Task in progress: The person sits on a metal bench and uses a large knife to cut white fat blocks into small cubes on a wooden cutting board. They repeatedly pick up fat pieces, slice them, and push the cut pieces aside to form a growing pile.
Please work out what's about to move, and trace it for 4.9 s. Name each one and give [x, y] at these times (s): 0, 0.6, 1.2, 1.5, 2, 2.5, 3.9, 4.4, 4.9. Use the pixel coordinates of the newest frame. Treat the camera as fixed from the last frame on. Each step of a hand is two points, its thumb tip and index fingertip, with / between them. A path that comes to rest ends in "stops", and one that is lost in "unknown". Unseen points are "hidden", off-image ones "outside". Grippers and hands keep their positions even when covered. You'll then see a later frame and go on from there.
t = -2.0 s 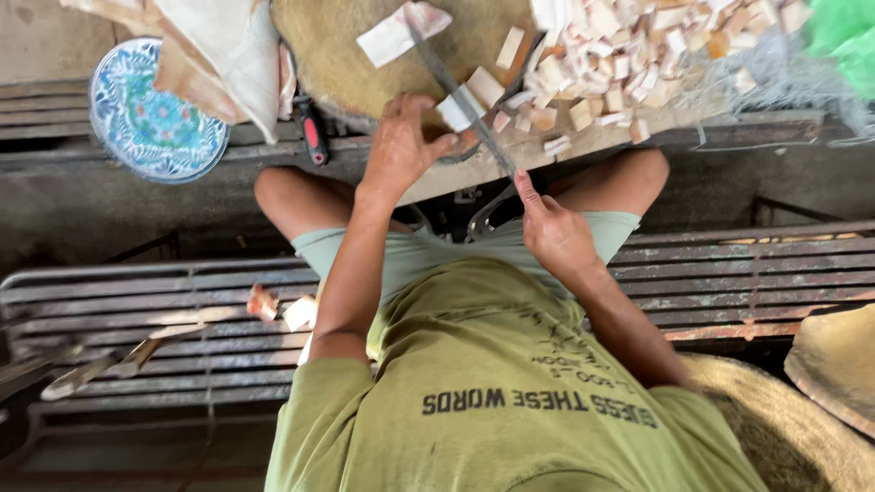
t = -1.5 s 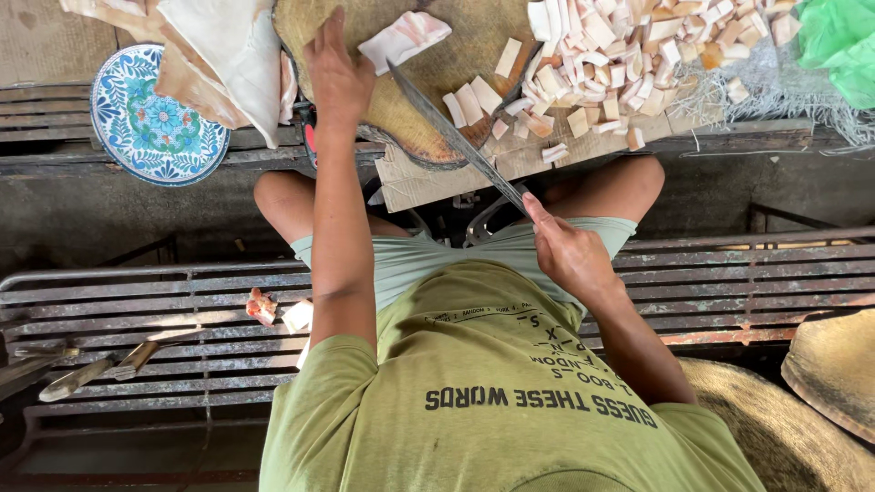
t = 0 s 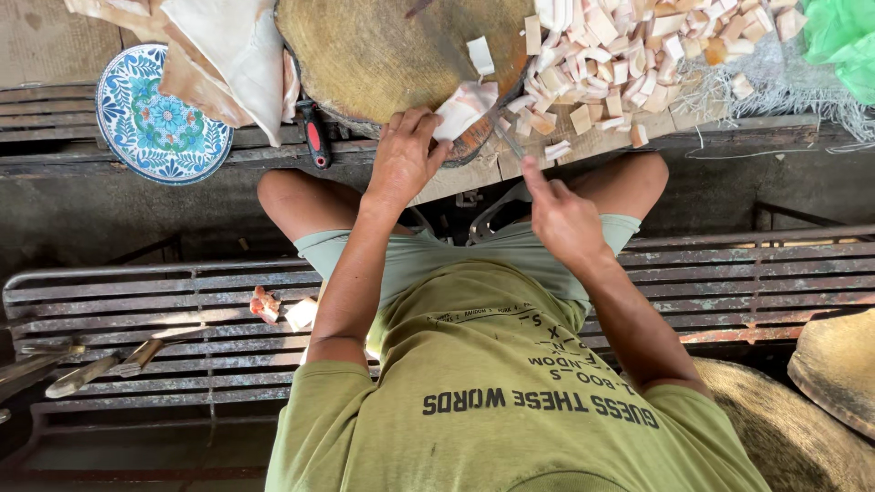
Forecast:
large machete-style knife: [503, 133] [480, 109] [507, 97] [488, 114] [477, 137] [545, 55] [520, 98] [512, 96] [551, 76]
small pink-white fat piece: hidden hidden hidden hidden hidden hidden [457, 105] [476, 79] hidden
left hand: [445, 146]/[435, 118] [449, 146]/[440, 121] [454, 148]/[440, 121] [442, 136]/[420, 116] [357, 71]/[348, 56] unknown
right hand: [544, 193]/[540, 152] [534, 193]/[528, 149] [549, 196]/[550, 156] [537, 203]/[537, 165] [545, 210]/[543, 172] [572, 149]/[582, 105] [561, 194]/[565, 149] [550, 194]/[553, 148] [577, 170]/[582, 127]

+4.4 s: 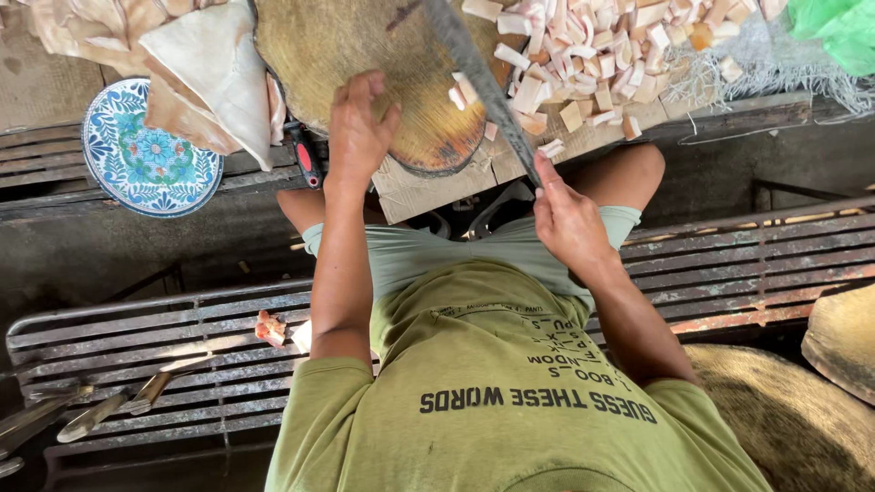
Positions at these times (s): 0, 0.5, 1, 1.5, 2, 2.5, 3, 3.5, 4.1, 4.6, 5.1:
large machete-style knife: [498, 107] [535, 85] [533, 81] [515, 98] [489, 116] [479, 110] [475, 114] [471, 117] [466, 124] [484, 126] [587, 67]
pink-white fat strip: hidden hidden outside [467, 114] [447, 123] [447, 121] [448, 123] [448, 123] [456, 108] [456, 108] hidden
right hand: [542, 201]/[541, 156] [567, 175]/[569, 133] [561, 163]/[566, 120] [550, 189]/[556, 143] [537, 197]/[534, 152] [532, 195]/[528, 150] [529, 199]/[524, 154] [528, 199]/[520, 157] [522, 202]/[513, 157] [554, 186]/[542, 149] [592, 136]/[604, 90]

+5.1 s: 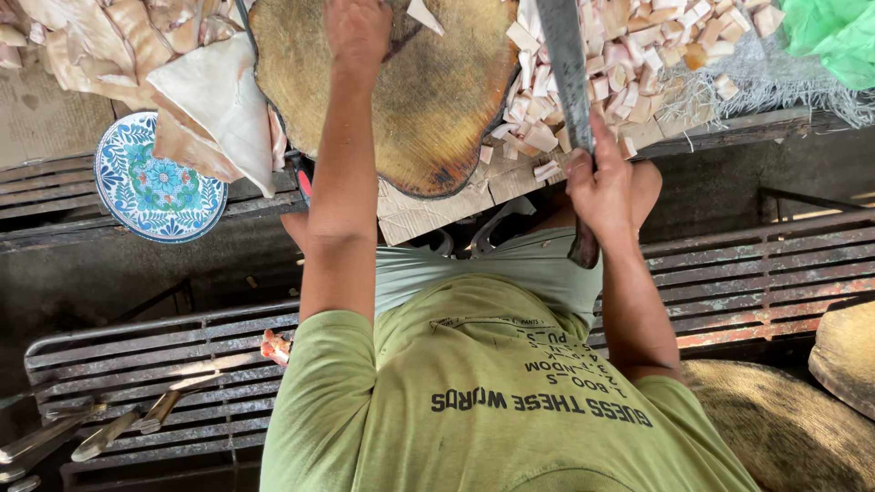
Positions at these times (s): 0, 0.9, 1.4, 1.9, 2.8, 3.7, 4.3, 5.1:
large machete-style knife: [573, 89] [521, 126] [511, 131] [539, 135] [481, 151] [511, 118] [474, 125] [467, 111]
tapered pinkish fat strip: hidden [455, 149] [449, 150] [446, 149] [440, 167] hidden hidden hidden
large white fat sheet: [220, 98] [220, 98] [220, 98] [220, 98] [220, 98] [220, 98] [205, 113] [195, 102]
right hand: [581, 156]/[591, 110] [549, 217]/[555, 187] [542, 223]/[549, 194] [542, 223]/[553, 195] [526, 219]/[520, 180] [532, 170]/[538, 125] [498, 195]/[498, 193] [490, 175]/[490, 178]

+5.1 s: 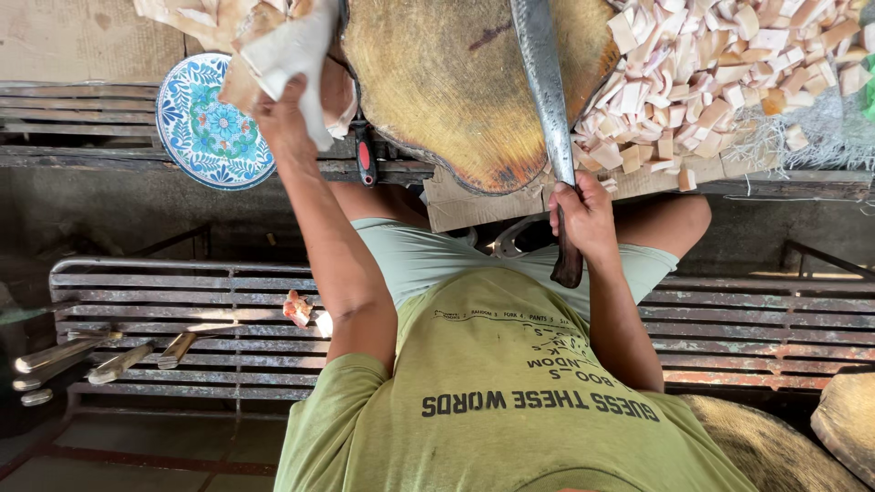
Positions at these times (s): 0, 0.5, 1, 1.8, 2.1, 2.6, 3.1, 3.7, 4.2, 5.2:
large machete-style knife: [554, 116] [650, 122] [608, 132] [562, 134] [567, 132] [608, 130] [616, 132] [553, 133] [610, 132] [540, 149]
large white fat sheet: [294, 57] [445, 83] [510, 99] [495, 114] [497, 113] [481, 101] [514, 76] [502, 77] [503, 105] [502, 123]
left hand: [303, 77]/[284, 69] [381, 16]/[351, 0] [468, 137]/[437, 97] [463, 121]/[435, 94] [472, 93]/[463, 80] [486, 44]/[480, 37] [454, 14]/outside [491, 109]/[481, 98] [505, 151]/[503, 150] [498, 186]/[504, 182]
right hand: [562, 185]/[561, 188] [630, 180]/[624, 185] [600, 204]/[595, 205] [583, 205]/[585, 208] [582, 206]/[584, 206] [606, 205]/[603, 207] [611, 202]/[609, 204] [577, 215]/[587, 210] [622, 211]/[632, 207] [564, 223]/[577, 226]

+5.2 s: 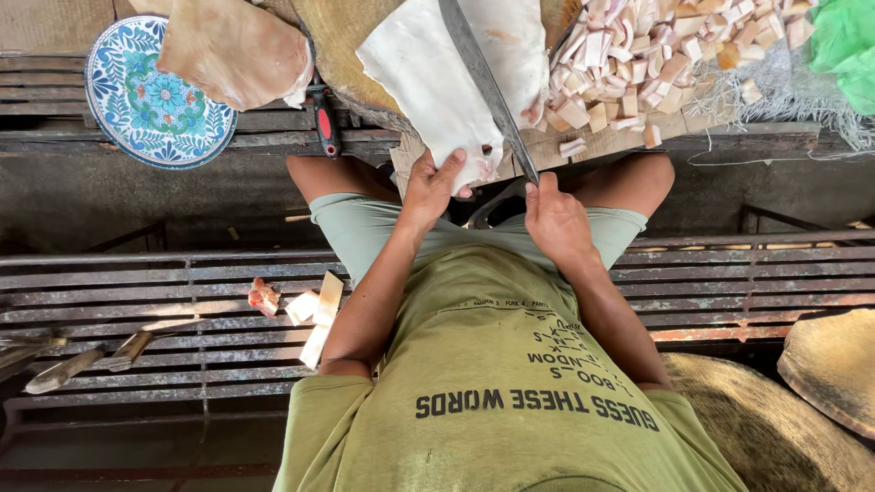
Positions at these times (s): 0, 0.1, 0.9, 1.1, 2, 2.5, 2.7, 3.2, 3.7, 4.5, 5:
large machete-style knife: [500, 109] [508, 102] [507, 96] [488, 89] [498, 93] [505, 118] [504, 103] [510, 148] [558, 124] [587, 127] [588, 129]
large white fat sheet: [458, 75] [455, 77] [458, 74] [456, 76] [470, 60] [513, 39] [513, 39] [513, 39] [513, 39] [512, 39] [458, 33]
white fat slab with ragged pink corner and hole: hidden hidden hidden hidden hidden [413, 92] [401, 94] [390, 96] outside stops
left hand: [460, 150]/[466, 147] [459, 152]/[466, 149] [460, 161]/[466, 159] [461, 167]/[467, 166] [432, 137]/[443, 130] [398, 92]/[394, 78] [386, 101]/[379, 85] [371, 91]/[360, 68] outside [489, 10]/outside outside
right hand: [529, 185]/[543, 187] [541, 179]/[554, 180] [527, 177]/[540, 175] [514, 165]/[528, 162] [522, 154]/[534, 152] [532, 189]/[547, 191] [528, 174]/[542, 178] [548, 218]/[562, 218] [567, 211]/[570, 212] [584, 202]/[585, 182] [586, 208]/[591, 178]

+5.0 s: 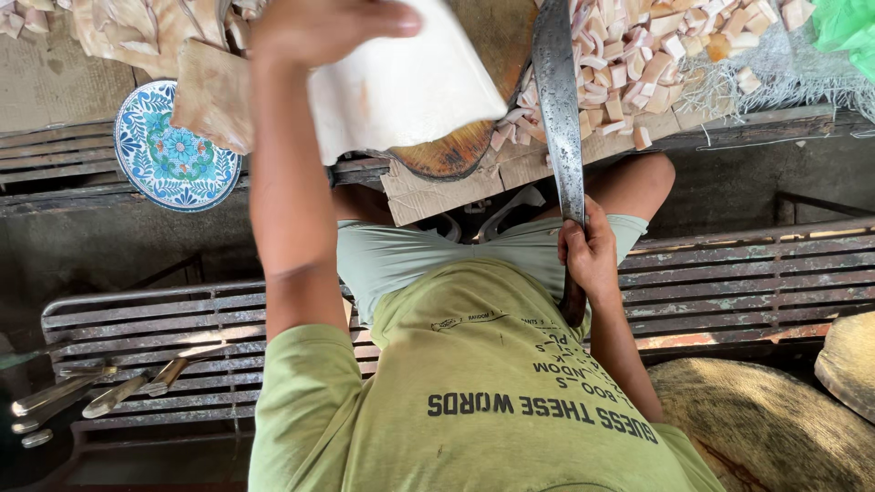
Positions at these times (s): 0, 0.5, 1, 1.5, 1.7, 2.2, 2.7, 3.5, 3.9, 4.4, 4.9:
large machete-style knife: [565, 144] [531, 135] [490, 112] [485, 114] [497, 110] [483, 123] [477, 98] [524, 107] [489, 126] [515, 103] [463, 111]
large white fat sheet: [403, 79] [430, 111] [423, 116] [419, 113] [418, 113] [424, 125] [421, 105] [411, 107] [408, 106] [428, 121] [419, 123]
left hand: [405, 32]/[393, 24] [459, 98]/[432, 65] [457, 157]/[420, 75] [460, 142]/[412, 80] [460, 140]/[412, 79] [456, 142]/[412, 89] [457, 129]/[409, 75] [446, 125]/[380, 90] [445, 120]/[376, 88] [476, 133]/[438, 73] [391, 167]/[387, 158]
right hand: [571, 222]/[573, 192] [550, 214]/[563, 169] [529, 204]/[526, 154] [525, 203]/[521, 154] [534, 194]/[534, 144] [532, 217]/[523, 168] [511, 165]/[503, 113] [547, 196]/[556, 148] [524, 218]/[526, 171] [549, 191]/[549, 143] [533, 196]/[515, 152]

